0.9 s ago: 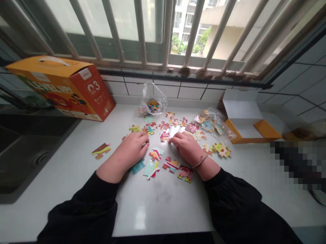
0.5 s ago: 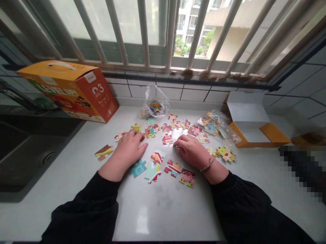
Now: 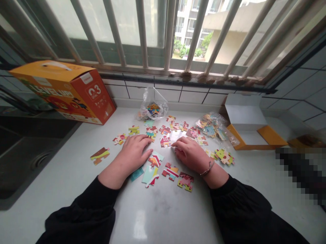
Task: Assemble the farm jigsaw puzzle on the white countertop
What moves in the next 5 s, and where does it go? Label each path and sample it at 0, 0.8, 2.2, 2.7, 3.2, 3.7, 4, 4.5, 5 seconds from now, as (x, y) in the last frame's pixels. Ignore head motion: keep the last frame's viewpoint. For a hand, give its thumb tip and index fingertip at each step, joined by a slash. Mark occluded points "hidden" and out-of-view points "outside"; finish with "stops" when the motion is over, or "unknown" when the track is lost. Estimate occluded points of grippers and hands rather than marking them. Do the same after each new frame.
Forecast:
teal, yellow and brown puzzle piece: (151, 135) (153, 142) (142, 132) (152, 145) (159, 159) (160, 158) (158, 160) (134, 185) (134, 185)
dark red striped puzzle piece: hidden (179, 148) (176, 154) (176, 165) (179, 164) stops
left hand: (151, 150)/(152, 142) (150, 145)/(150, 141) (139, 132)/(133, 128) (159, 145)/(153, 145) (162, 159)/(160, 161) (162, 159)/(160, 161) (162, 154)/(159, 157) (156, 167)/(152, 161) unknown
right hand: (177, 149)/(172, 147) (175, 150)/(174, 145) (177, 147)/(173, 146) (170, 156)/(173, 157) (174, 149)/(173, 144) (181, 145)/(183, 136) (184, 143)/(189, 131) (186, 142)/(192, 133) (185, 143)/(188, 135)

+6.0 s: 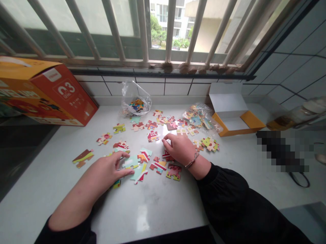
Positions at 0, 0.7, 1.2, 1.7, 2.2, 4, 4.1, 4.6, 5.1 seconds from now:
mint puzzle piece with red edge: (122, 151) (122, 151) (122, 151) (122, 150) (135, 144) stops
yellow-green spotted puzzle piece: (209, 143) (209, 143) (209, 143) (209, 143) (209, 143) (203, 162) (203, 162) (205, 157) (210, 157)
left hand: (134, 169)/(128, 158) (133, 169)/(127, 160) (131, 166)/(117, 148) (131, 165)/(118, 148) (132, 165)/(129, 154) (130, 157)/(126, 148) (129, 157)/(126, 148) (127, 160)/(125, 154) (128, 158)/(125, 154)
right hand: (164, 140)/(165, 141) (163, 142)/(165, 142) (164, 143)/(165, 142) (163, 142)/(164, 142) (163, 143)/(164, 142) (201, 174)/(200, 156) (201, 176)/(199, 157) (205, 160)/(208, 145) (208, 164)/(214, 154)

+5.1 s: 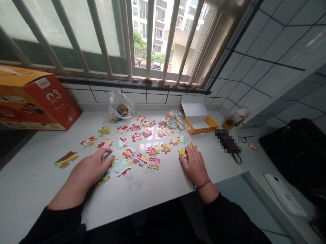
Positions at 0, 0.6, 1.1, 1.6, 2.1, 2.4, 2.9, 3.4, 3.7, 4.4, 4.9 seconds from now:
teal, yellow and brown puzzle piece: (104, 178) (104, 178) (104, 178) (104, 178) (104, 178) (112, 171) (123, 162) (133, 154) (131, 156) stops
yellow-green spotted puzzle piece: (183, 152) (172, 161) (172, 162) (172, 162) hidden hidden hidden hidden hidden hidden hidden
left hand: (114, 156)/(110, 154) (114, 157)/(110, 155) (114, 157)/(110, 155) (107, 152)/(105, 154) (116, 145)/(114, 154) (132, 136)/(129, 145) (135, 137)/(133, 143) (138, 143)/(135, 145) (138, 146)/(137, 147) (136, 145)/(137, 145) (137, 144)/(138, 144)
right hand: (181, 156)/(185, 148) (174, 164)/(175, 160) (186, 158)/(182, 155) (185, 157)/(185, 155) (151, 143)/(157, 152) (146, 134)/(151, 143) (149, 132)/(155, 141) (141, 142)/(147, 149) (139, 146)/(145, 151) (136, 155)/(141, 155) (135, 158)/(138, 157)

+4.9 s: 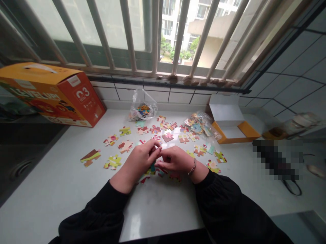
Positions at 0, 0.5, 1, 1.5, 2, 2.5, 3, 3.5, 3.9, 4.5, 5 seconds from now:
teal, yellow and brown puzzle piece: (152, 167) (158, 156) (163, 154) (163, 153) (162, 153) (186, 134) (172, 140) (170, 142) (167, 142) stops
mint green puzzle piece: (141, 124) (144, 122) (138, 121) (133, 120) (129, 127) (156, 135) (157, 147) (158, 142) (158, 140) (161, 139) (162, 139)
left hand: (159, 150)/(160, 150) (145, 125)/(140, 124) (138, 121)/(135, 118) (135, 120)/(129, 123) (134, 126)/(128, 123) (154, 139)/(151, 143) (162, 149)/(159, 149) (159, 145)/(161, 140) (164, 146)/(162, 144) (162, 145)/(157, 146) (161, 144)/(155, 143)
right hand: (155, 166)/(158, 163) (157, 157)/(157, 156) (156, 154)/(156, 153) (157, 154)/(157, 153) (157, 154)/(158, 153) (176, 132)/(175, 139) (170, 135)/(171, 142) (170, 137)/(170, 144) (167, 138)/(168, 146) (165, 140)/(165, 146) (165, 140)/(164, 145)

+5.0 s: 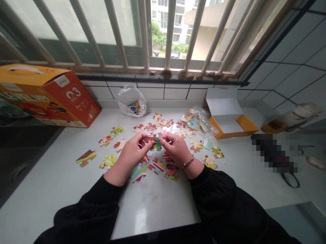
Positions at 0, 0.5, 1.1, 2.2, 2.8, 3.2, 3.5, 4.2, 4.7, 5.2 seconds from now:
teal, yellow and brown puzzle piece: (156, 142) (156, 142) (155, 147) (156, 148) (152, 143) (153, 141) (153, 140) (151, 140) (145, 139) (141, 138)
mint green puzzle piece: (156, 137) (158, 138) (164, 138) (165, 138) (165, 138) (164, 139) (163, 140) (163, 151) stops
red and pink picture puzzle piece: hidden hidden hidden hidden hidden hidden hidden (180, 134) (170, 124) (168, 125)
left hand: (155, 142)/(150, 141) (153, 140)/(149, 144) (154, 142)/(153, 142) (156, 143)/(154, 143) (152, 138)/(149, 139) (151, 137)/(147, 139) (151, 137)/(147, 139) (149, 138)/(144, 132) (148, 139)/(146, 138) (146, 139)/(140, 133)
right hand: (158, 138)/(159, 143) (160, 137)/(160, 140) (166, 134)/(165, 129) (161, 138)/(162, 132) (165, 135)/(164, 130) (164, 136)/(163, 132) (163, 136)/(162, 133) (159, 141)/(160, 143) (167, 125)/(169, 121) (165, 128)/(166, 123)

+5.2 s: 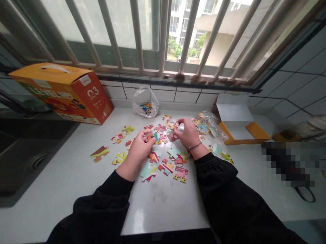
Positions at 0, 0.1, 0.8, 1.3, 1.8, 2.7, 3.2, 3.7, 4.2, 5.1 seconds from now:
teal, yellow and brown puzzle piece: (152, 138) (151, 138) (155, 144) (158, 198) (157, 203) (159, 213) (160, 214) (162, 214) (161, 213) (161, 211)
red and pink picture puzzle piece: (179, 127) (178, 128) (160, 136) (160, 183) (156, 190) (158, 197) stops
left hand: (157, 139)/(151, 133) (157, 138)/(150, 132) (157, 139)/(153, 138) (157, 189)/(152, 194) (155, 215)/(155, 206) (156, 229)/(160, 222) (158, 229)/(162, 212) (158, 229)/(161, 211) (157, 228)/(161, 211) (158, 225)/(162, 207)
right hand: (175, 130)/(177, 124) (172, 132)/(173, 125) (165, 142)/(160, 133) (168, 196)/(164, 186) (166, 201)/(161, 199) (166, 205)/(160, 202) (165, 208)/(160, 207) (165, 205)/(163, 207) stops

